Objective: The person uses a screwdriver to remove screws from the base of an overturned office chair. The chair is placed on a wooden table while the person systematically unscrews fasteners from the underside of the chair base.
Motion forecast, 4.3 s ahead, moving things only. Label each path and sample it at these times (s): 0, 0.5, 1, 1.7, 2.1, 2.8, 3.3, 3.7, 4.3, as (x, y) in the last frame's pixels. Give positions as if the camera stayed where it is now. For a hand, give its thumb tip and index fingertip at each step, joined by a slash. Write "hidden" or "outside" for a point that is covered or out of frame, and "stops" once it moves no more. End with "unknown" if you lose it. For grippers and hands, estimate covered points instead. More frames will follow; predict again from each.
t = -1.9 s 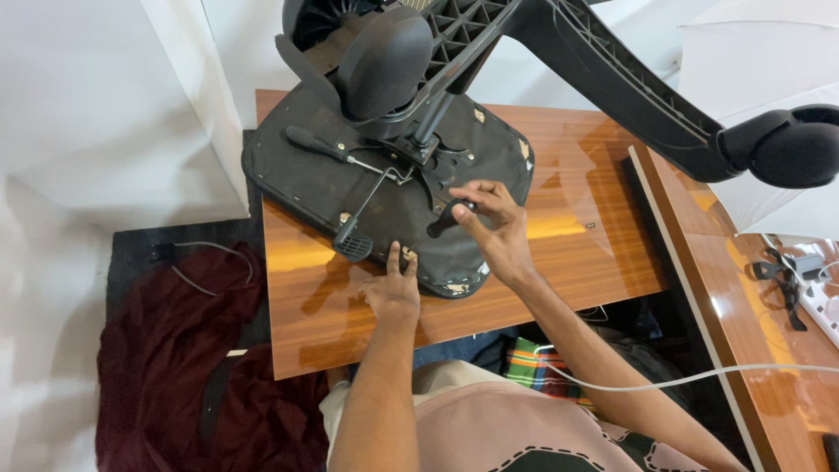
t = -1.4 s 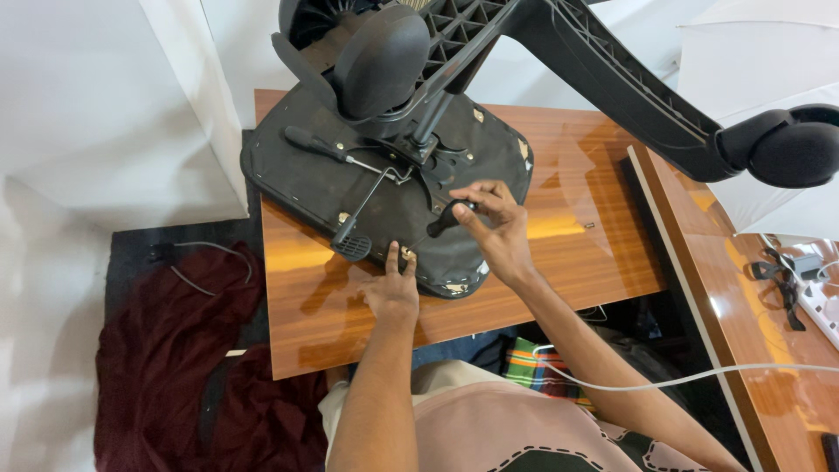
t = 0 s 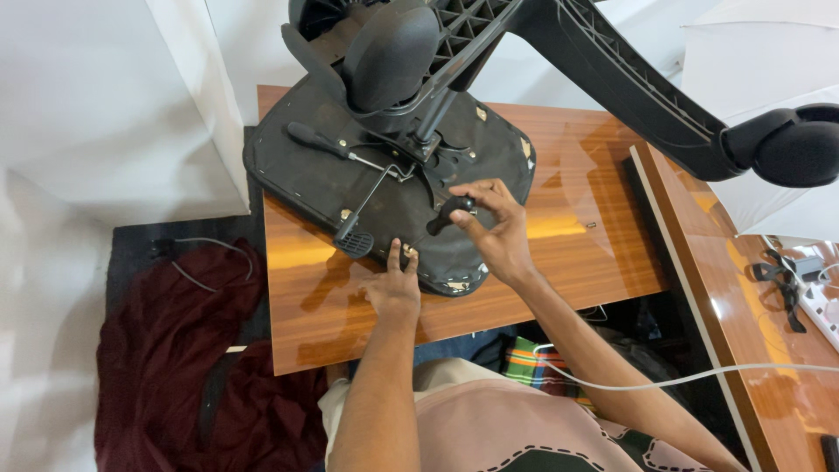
right hand: (453, 215)/(452, 192) (456, 212)/(458, 179) (467, 208)/(458, 182) (454, 209)/(453, 189) (458, 207)/(454, 188) (466, 204)/(458, 184) (471, 202)/(459, 179) (464, 201)/(458, 177) (462, 200)/(457, 186)

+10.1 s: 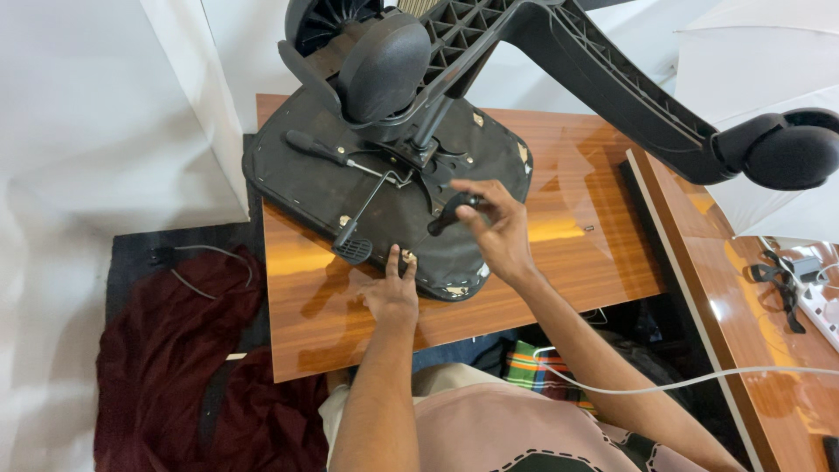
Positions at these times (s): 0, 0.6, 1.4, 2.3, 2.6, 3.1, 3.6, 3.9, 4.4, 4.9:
black-handled screwdriver: (446, 218) (448, 217) (446, 217) (444, 219) (444, 217) (464, 225) (519, 219) (539, 226) (572, 280) (578, 206)
metal screw: hidden hidden hidden hidden hidden (413, 260) (412, 248) (399, 217) stops
left hand: (402, 303)/(411, 255) (394, 312)/(410, 254) (397, 293)/(411, 257) (400, 293)/(410, 254) (400, 295)/(409, 256) (401, 292)/(413, 253) (406, 299)/(417, 238) (410, 276)/(429, 221) (414, 283)/(408, 279) (447, 320)/(418, 303)
right hand: (460, 213)/(455, 188) (464, 206)/(460, 184) (457, 209)/(456, 181) (453, 211)/(452, 188) (461, 208)/(454, 183) (482, 212)/(486, 187) (543, 205)/(554, 183) (568, 205)/(579, 188) (566, 224)/(562, 220) (529, 172)/(537, 153)

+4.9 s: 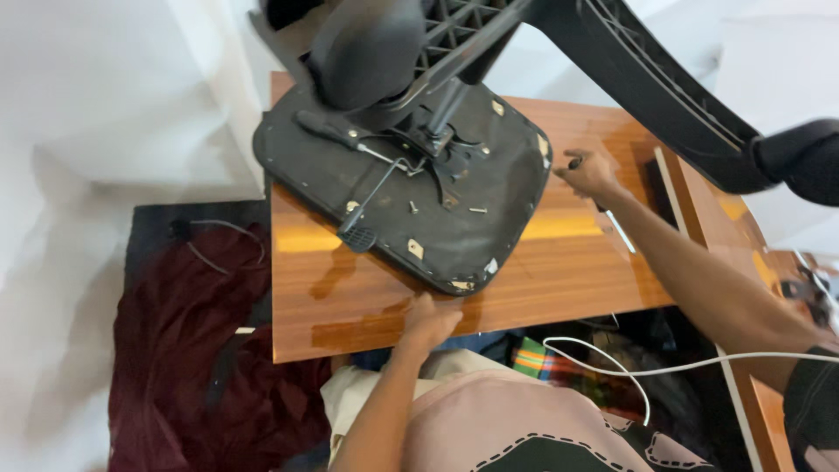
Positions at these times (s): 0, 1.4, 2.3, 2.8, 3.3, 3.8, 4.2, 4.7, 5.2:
black-handled screwdriver: (604, 210) (578, 199) (541, 280) (582, 263) (551, 296) (515, 270) (618, 237) (620, 236) (516, 195)
black office chair: (417, 155) (410, 137) (409, 146) (406, 150) (406, 173) (427, 159) (422, 161) stops
left hand: (456, 314)/(429, 295) (469, 299)/(441, 281) (384, 270)/(356, 282) (404, 285)/(346, 299) (328, 256)/(313, 239) (334, 218)/(276, 201) (429, 272)/(444, 215) (449, 290)/(454, 239) (446, 257)/(455, 236)
right hand: (555, 171)/(566, 152) (535, 170)/(549, 175) (512, 241)/(522, 249) (521, 212)/(535, 218) (505, 268)/(521, 277) (494, 282)/(516, 282) (635, 182)/(618, 210) (629, 185)/(617, 175) (529, 183)/(540, 177)

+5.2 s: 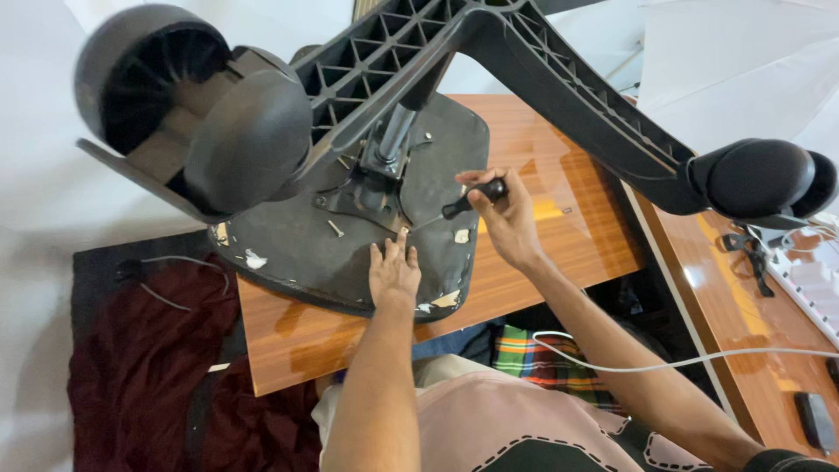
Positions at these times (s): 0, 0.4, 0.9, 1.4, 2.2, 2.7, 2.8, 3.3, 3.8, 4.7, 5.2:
black-handled screwdriver: (461, 206) (452, 205) (447, 200) (452, 201) (433, 200) (444, 194) (439, 203) stops
right hand: (471, 193)/(482, 185) (458, 195)/(469, 187) (452, 176)/(482, 185) (470, 202)/(461, 180) (427, 192)/(454, 183) (437, 202)/(438, 175) (436, 188)/(464, 192) (435, 177)/(459, 182) (442, 181)/(464, 185) (445, 194)/(459, 175) (443, 201)/(442, 171)

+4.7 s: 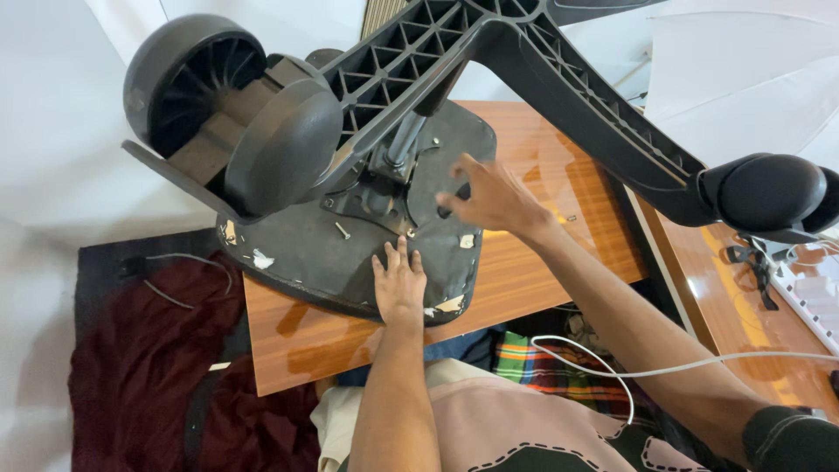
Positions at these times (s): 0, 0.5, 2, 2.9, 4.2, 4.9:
left hand: (409, 275)/(413, 250) (407, 279)/(412, 251) (407, 283)/(414, 260) (414, 287)/(418, 269) stops
right hand: (450, 201)/(464, 182) (449, 208)/(449, 179) (468, 198)/(468, 178) (476, 190)/(468, 167) stops

